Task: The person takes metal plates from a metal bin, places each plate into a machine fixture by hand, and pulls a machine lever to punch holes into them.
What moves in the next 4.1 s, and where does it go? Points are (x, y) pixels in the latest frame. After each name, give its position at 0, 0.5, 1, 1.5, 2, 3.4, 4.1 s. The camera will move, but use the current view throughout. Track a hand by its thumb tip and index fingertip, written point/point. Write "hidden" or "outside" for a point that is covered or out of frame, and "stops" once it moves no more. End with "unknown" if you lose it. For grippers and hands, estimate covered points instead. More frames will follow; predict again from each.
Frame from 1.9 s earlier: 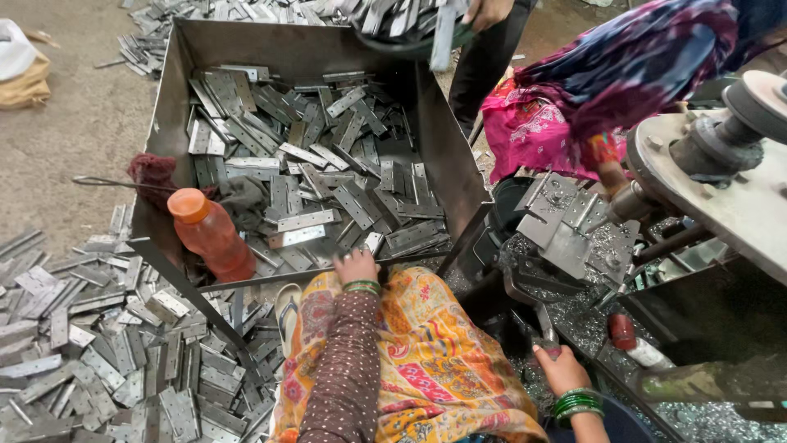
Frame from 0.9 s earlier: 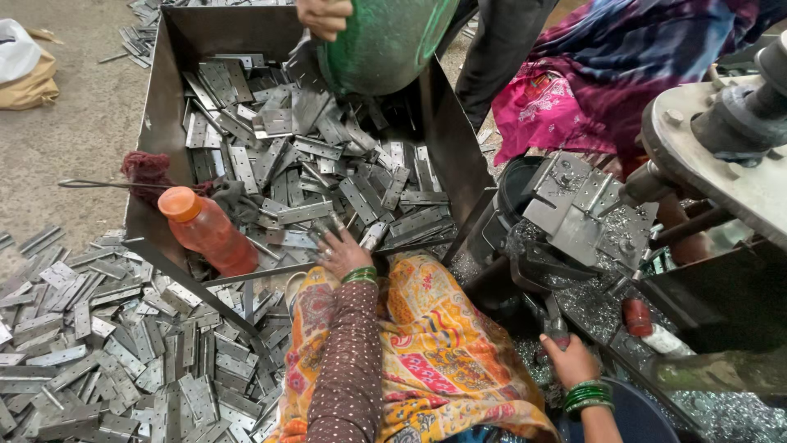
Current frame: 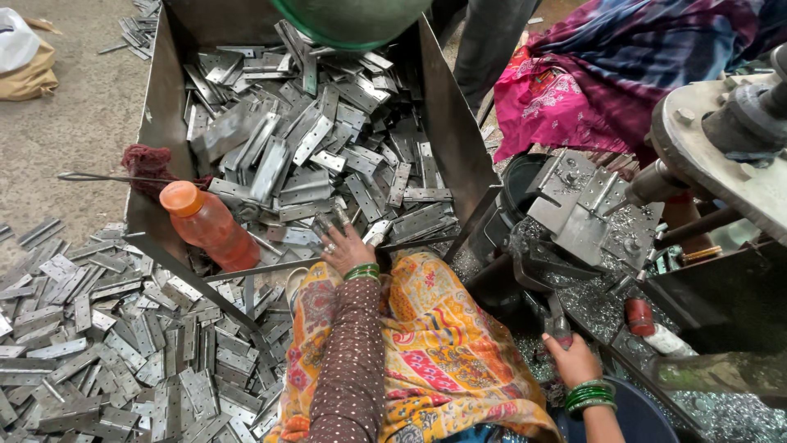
steel hinge plate: (376, 234) (376, 234) (376, 234) (376, 234) (374, 234) (561, 219) (576, 237)
left hand: (372, 247)/(341, 224) (368, 245)/(347, 223) (366, 246)/(366, 239) (366, 239)/(366, 223) (364, 240)/(367, 230) (560, 245)/(567, 233) (573, 256)/(565, 237)
right hand: (545, 336)/(562, 345) (545, 335)/(560, 348) (545, 334)/(563, 344) (544, 335)/(560, 346) (543, 337)/(561, 346) (538, 343)/(550, 352) (533, 345)/(546, 354)

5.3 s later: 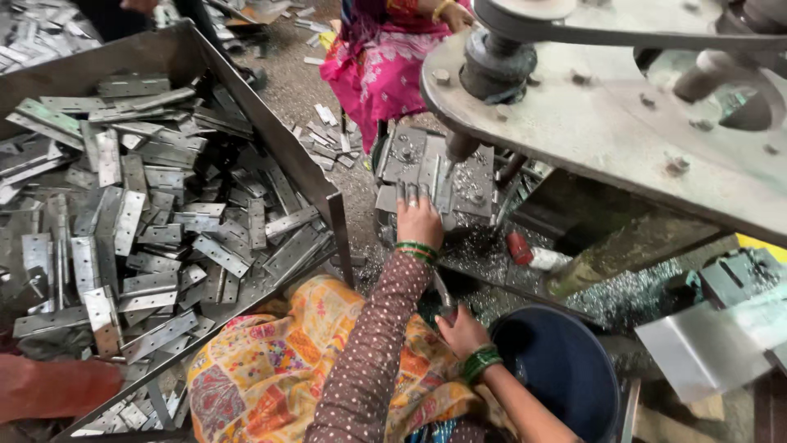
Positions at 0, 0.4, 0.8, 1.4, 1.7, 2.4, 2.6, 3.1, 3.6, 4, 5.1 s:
steel hinge plate: (435, 182) (437, 184) (435, 188) (437, 186) (439, 177) (437, 160) (436, 159) (440, 229) (411, 190) (430, 198) (433, 192)
left hand: (433, 220)/(426, 210) (431, 216)/(427, 208) (429, 219)/(423, 207) (429, 222)/(426, 215) (438, 207)/(433, 199) (431, 192)/(430, 187) (432, 188)/(429, 187) (426, 251)/(426, 234) (443, 194)/(437, 189) (424, 218)/(418, 194) (428, 224)/(423, 219)

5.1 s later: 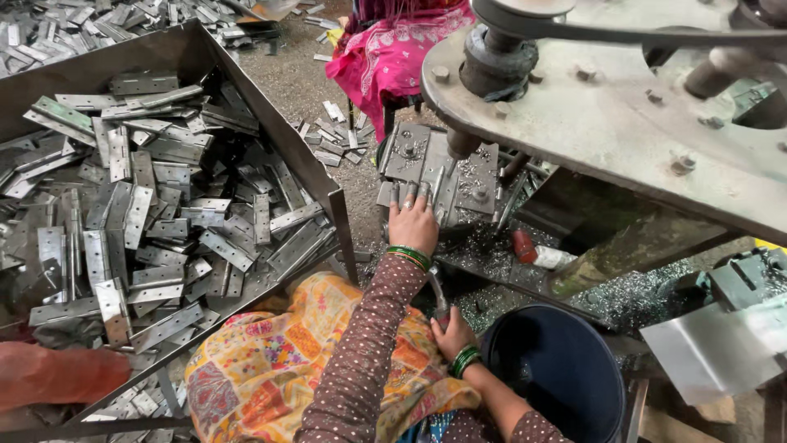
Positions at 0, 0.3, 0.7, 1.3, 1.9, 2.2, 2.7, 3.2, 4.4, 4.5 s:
metal machine lever: (440, 302) (448, 295) (445, 301) (439, 300) (447, 301) (447, 291) (443, 304) (440, 304) (469, 282) (465, 280)
steel hinge plate: (437, 188) (441, 188) (437, 181) (436, 177) (441, 169) (440, 168) (443, 172) (444, 160) (445, 152) (445, 152)
left hand: (431, 220)/(426, 215) (432, 224)/(430, 216) (431, 206)/(426, 202) (428, 209)/(422, 202) (435, 201)/(432, 200) (435, 204)/(431, 201) (436, 209)/(434, 207) (439, 188)/(431, 189) (243, 236)/(215, 232) (249, 235)/(220, 233)
right hand: (432, 319)/(448, 312) (443, 316)/(463, 311) (436, 318)/(453, 315) (431, 317)/(449, 309) (437, 315)/(454, 310) (439, 310)/(457, 307) (434, 320)/(453, 307) (432, 320)/(450, 314) (462, 302)/(484, 298) (459, 303)/(480, 301)

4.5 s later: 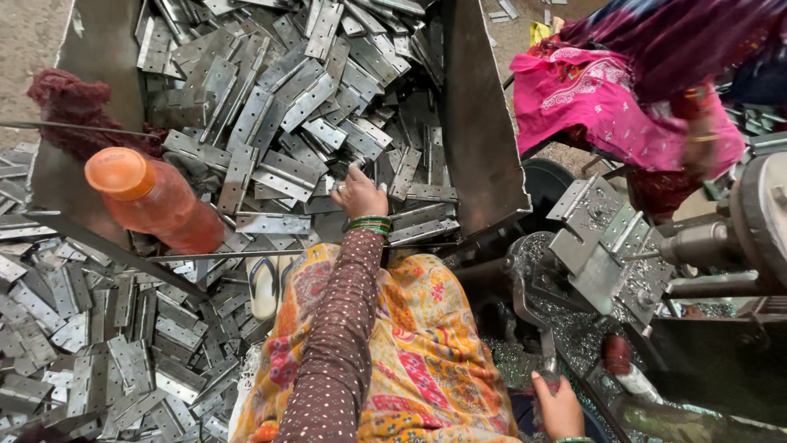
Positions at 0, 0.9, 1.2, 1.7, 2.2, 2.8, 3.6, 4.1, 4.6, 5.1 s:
metal machine lever: (548, 354) (542, 367) (546, 366) (545, 365) (528, 365) (531, 364) (537, 360) (511, 360) (524, 365) (541, 362)
steel hinge plate: (358, 175) (586, 260) (624, 290) (614, 284) (603, 289) (615, 273) (617, 273) (616, 270) (621, 258) (632, 253)
left hand: (377, 187)/(354, 168) (585, 287)/(589, 285) (622, 316)/(626, 287) (596, 309)/(592, 287) (585, 314)/(581, 297) (601, 283)/(600, 272) (593, 295)/(585, 287) (591, 297)/(586, 285) (605, 283)/(600, 266) (603, 287)/(599, 275)
right hand: (534, 374)/(548, 381) (528, 379)/(537, 387) (532, 379)/(542, 386) (529, 380)/(539, 389) (519, 375)/(534, 378) (519, 375)/(530, 377) (523, 372)/(538, 380) (496, 369)/(515, 369) (513, 375)/(528, 376) (529, 382)/(537, 385)

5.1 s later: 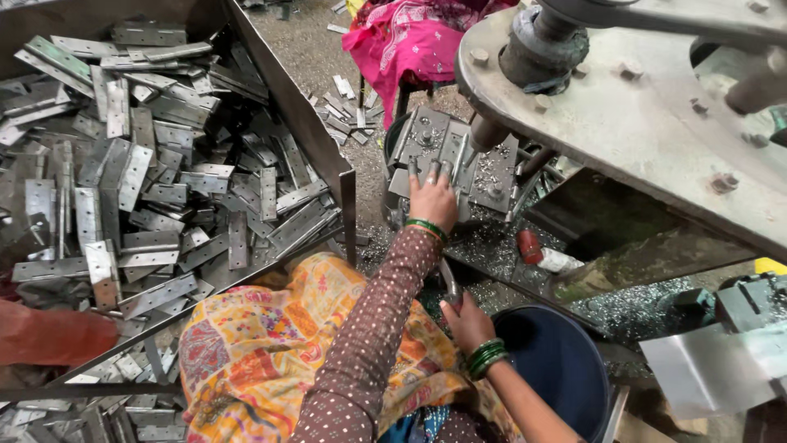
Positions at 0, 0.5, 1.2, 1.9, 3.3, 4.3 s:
steel hinge plate: (456, 160) (458, 157) (456, 150) (446, 174) (450, 174) (454, 152)
left hand: (448, 199)/(445, 191) (445, 197)/(443, 196) (451, 184)/(444, 188) (460, 189)/(452, 181) (441, 210)/(441, 192) (445, 201)/(443, 200)

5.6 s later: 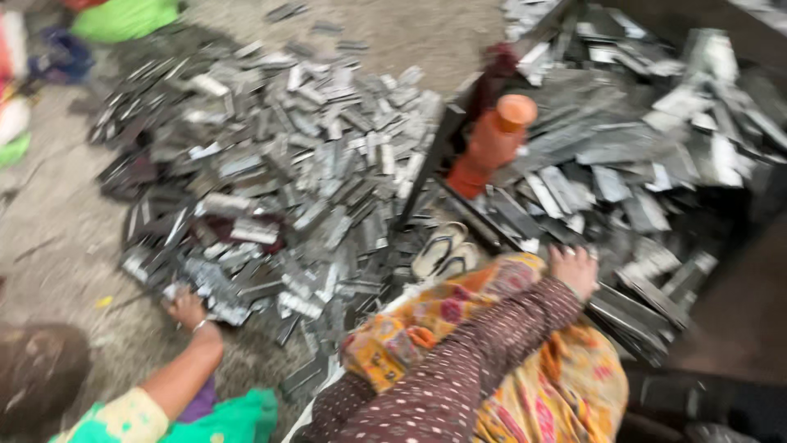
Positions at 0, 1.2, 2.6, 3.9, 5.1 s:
steel hinge plate: hidden (607, 264) outside outside outside
left hand: (597, 282)/(590, 252) (603, 278)/(591, 253) outside outside outside
right hand: (588, 384)/(595, 395) outside outside outside outside

